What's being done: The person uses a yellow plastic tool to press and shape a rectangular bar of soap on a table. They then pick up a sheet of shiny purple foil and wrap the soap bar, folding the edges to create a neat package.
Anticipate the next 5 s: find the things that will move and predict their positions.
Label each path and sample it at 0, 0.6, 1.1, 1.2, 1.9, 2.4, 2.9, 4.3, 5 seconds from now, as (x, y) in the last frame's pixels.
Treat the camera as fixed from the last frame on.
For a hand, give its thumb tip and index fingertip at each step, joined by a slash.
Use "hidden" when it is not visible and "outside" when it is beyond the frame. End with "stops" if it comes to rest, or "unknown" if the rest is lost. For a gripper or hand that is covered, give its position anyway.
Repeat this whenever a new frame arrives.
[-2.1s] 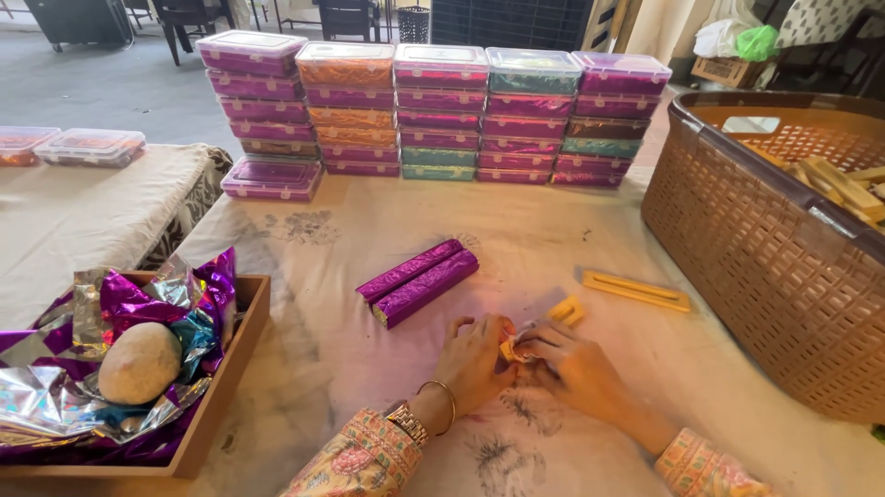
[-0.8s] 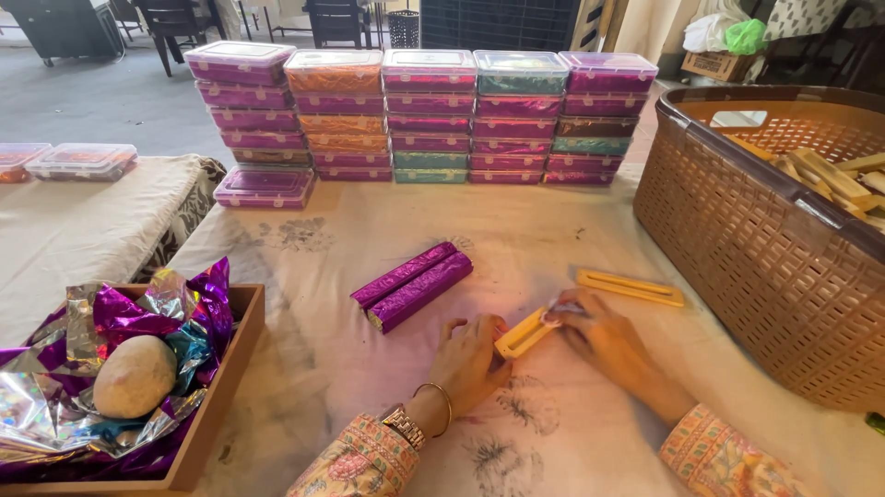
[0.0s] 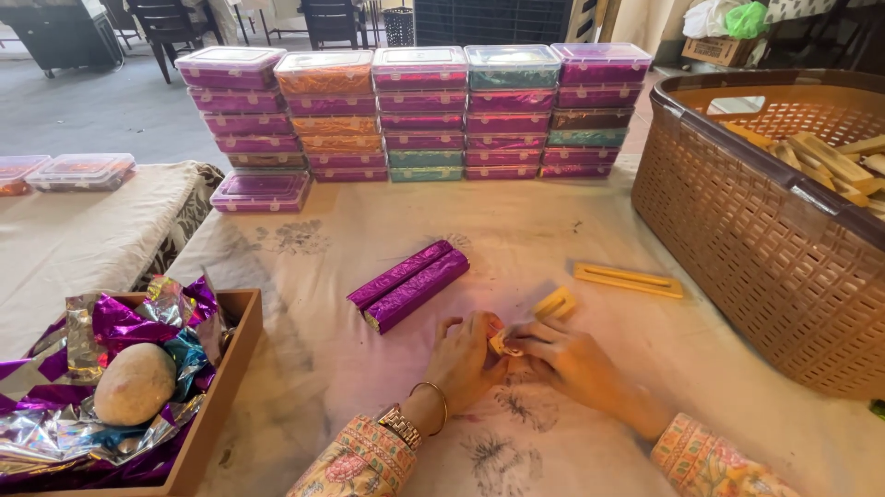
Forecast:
pale lilac wiping cloth: (509, 342) (509, 324) (507, 334) (532, 308) (560, 309) (566, 304) (566, 289) (520, 342) (545, 294)
right hand: (533, 357)/(513, 345) (535, 349)/(513, 329) (524, 364)/(500, 340) (541, 343)/(521, 321) (562, 332)/(553, 319) (571, 323)/(561, 306) (572, 316)/(554, 288) (531, 359)/(514, 343) (564, 327)/(539, 301)

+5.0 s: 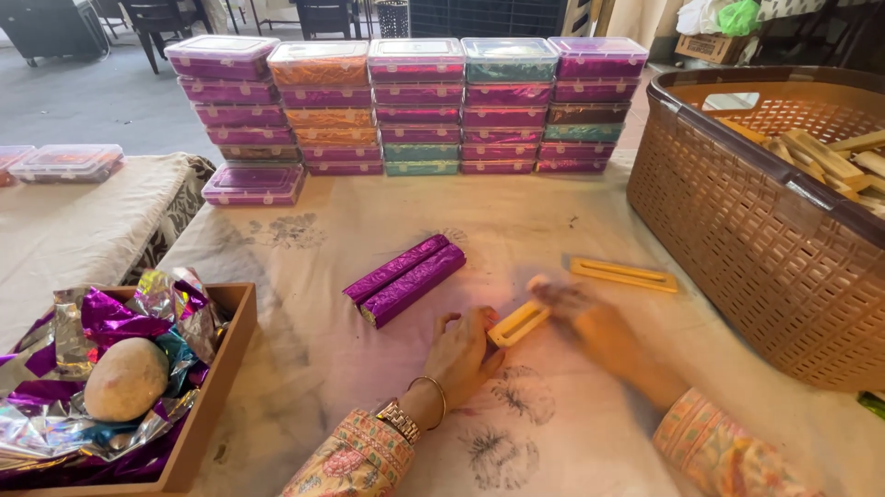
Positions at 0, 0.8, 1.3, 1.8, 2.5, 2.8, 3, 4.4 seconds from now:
yellow grooved bar: (527, 319) (526, 318) (524, 323) (528, 318) (536, 309) (527, 315) (525, 319) (545, 315)
pale lilac wiping cloth: (541, 289) (534, 323) (542, 311) (560, 289) (513, 325) (564, 288) (554, 296) (513, 331)
right hand: (560, 321)/(535, 296) (540, 339)/(532, 323) (552, 331)/(541, 314) (560, 315)/(549, 301) (530, 350)/(508, 323) (567, 317)/(551, 299) (562, 322)/(545, 302) (529, 357)/(501, 336)

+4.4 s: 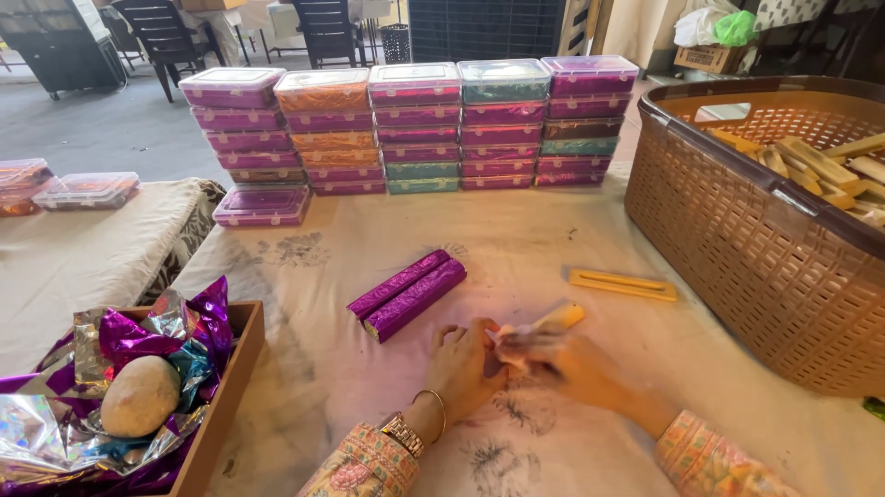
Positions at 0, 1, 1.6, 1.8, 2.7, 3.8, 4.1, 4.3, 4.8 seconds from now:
yellow grooved bar: (545, 326) (535, 334) (542, 325) (530, 337) (531, 337) (531, 335) (538, 325) (531, 333) (529, 336)
pale lilac wiping cloth: (513, 342) (523, 324) (508, 337) (526, 319) (549, 310) (566, 302) (510, 337) (560, 300) (544, 314)
right hand: (529, 368)/(502, 348) (541, 353)/(514, 331) (529, 362)/(508, 337) (540, 349)/(519, 325) (561, 337)/(540, 315) (569, 325)/(554, 306) (534, 357)/(506, 340) (570, 322)/(550, 303) (558, 340)/(537, 319)

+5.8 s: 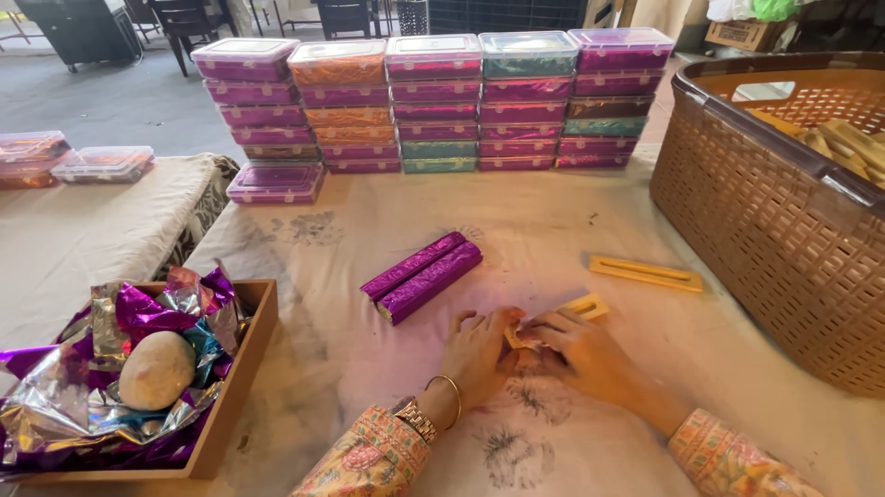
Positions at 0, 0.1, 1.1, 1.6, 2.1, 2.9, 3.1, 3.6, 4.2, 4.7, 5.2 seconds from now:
yellow grooved bar: (564, 316) (541, 328) (555, 324) (555, 328) (563, 326) (564, 326) (563, 328) (575, 330) (571, 333) (564, 334) (554, 323)
yellow grooved bar: (646, 273) (646, 273) (646, 273) (646, 273) (646, 273) (618, 257) (601, 275) (585, 292) (570, 321) (563, 323) (553, 312)
pale lilac wiping cloth: (530, 341) (562, 335) (534, 342) (606, 328) (632, 326) (695, 321) stops
left hand: (513, 352)/(520, 317) (516, 354)/(516, 317) (517, 346)/(517, 313) (516, 345)/(516, 315) (515, 342)/(518, 313) (518, 344)/(518, 312) (520, 349)/(516, 297) (531, 344)/(530, 310) (514, 341)/(513, 316) (511, 348)/(508, 319) (495, 331)/(495, 294)
right hand: (545, 352)/(531, 337) (559, 340)/(546, 328) (547, 349)/(539, 334) (600, 323)/(596, 314) (696, 283)/(703, 285) (611, 277)/(627, 240) (600, 291)/(623, 251) (598, 304)/(602, 263) (600, 336)/(591, 306) (594, 335)/(586, 309) (592, 328)/(578, 300)

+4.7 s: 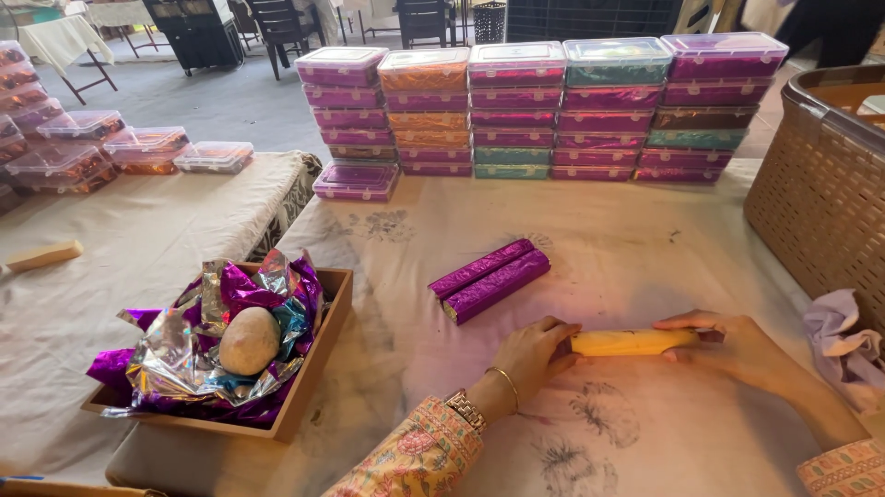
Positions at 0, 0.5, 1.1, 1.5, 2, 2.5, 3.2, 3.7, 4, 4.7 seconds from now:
yellow grooved bar: (635, 352) (625, 339) (623, 343) (624, 343) (625, 344) (598, 339) stops
yellow grooved bar: (635, 341) (625, 328) (623, 334) (623, 334) (624, 335) (597, 332) stops
purple and silver foil sheet: hidden hidden hidden hidden hidden hidden (203, 301) (203, 301) (197, 289) (211, 279)
left hand: (577, 359)/(576, 329) (560, 341)/(564, 303) (562, 346)/(557, 303) (561, 345)/(557, 303) (565, 354)/(556, 301) (528, 349)/(516, 317) (267, 346)/(259, 333) (250, 345)/(203, 323) (268, 354)/(216, 315) (264, 349)/(210, 311)
right hand: (668, 357)/(661, 329) (667, 350)/(653, 319) (662, 355)/(651, 323) (663, 354)/(652, 322) (662, 360)/(654, 315) (630, 340)/(627, 291) (473, 341)/(454, 304) (312, 322)/(294, 308) (242, 292)/(229, 287) (260, 282)/(247, 280)

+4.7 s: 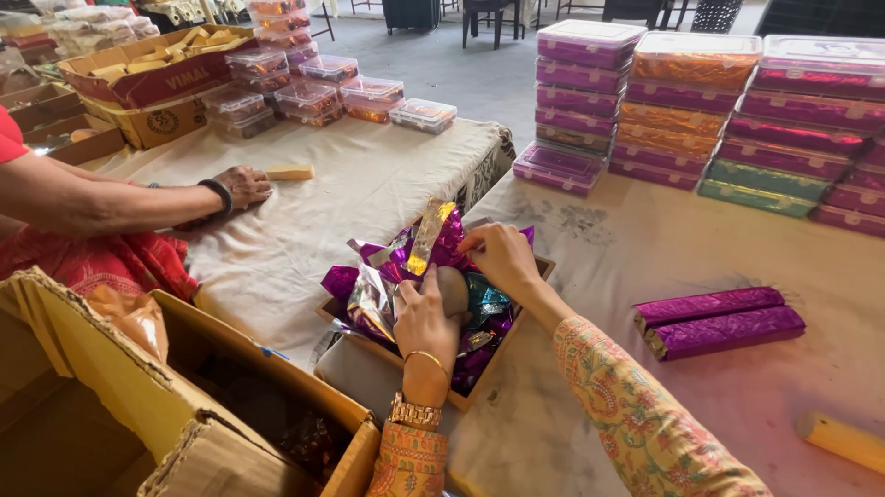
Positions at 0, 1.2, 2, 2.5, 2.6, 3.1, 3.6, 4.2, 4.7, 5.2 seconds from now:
purple and silver foil sheet: (441, 237) (506, 198) (829, 425) outside outside outside outside outside outside (857, 383)
left hand: (465, 319)/(430, 267) (472, 319)/(444, 268) (471, 287)/(452, 262) outside outside outside outside (854, 381)/(850, 320) (812, 343)/(824, 308) outside
right hand: (473, 252)/(462, 246) (551, 188)/(543, 180) outside/(868, 400) outside outside outside outside outside outside outside

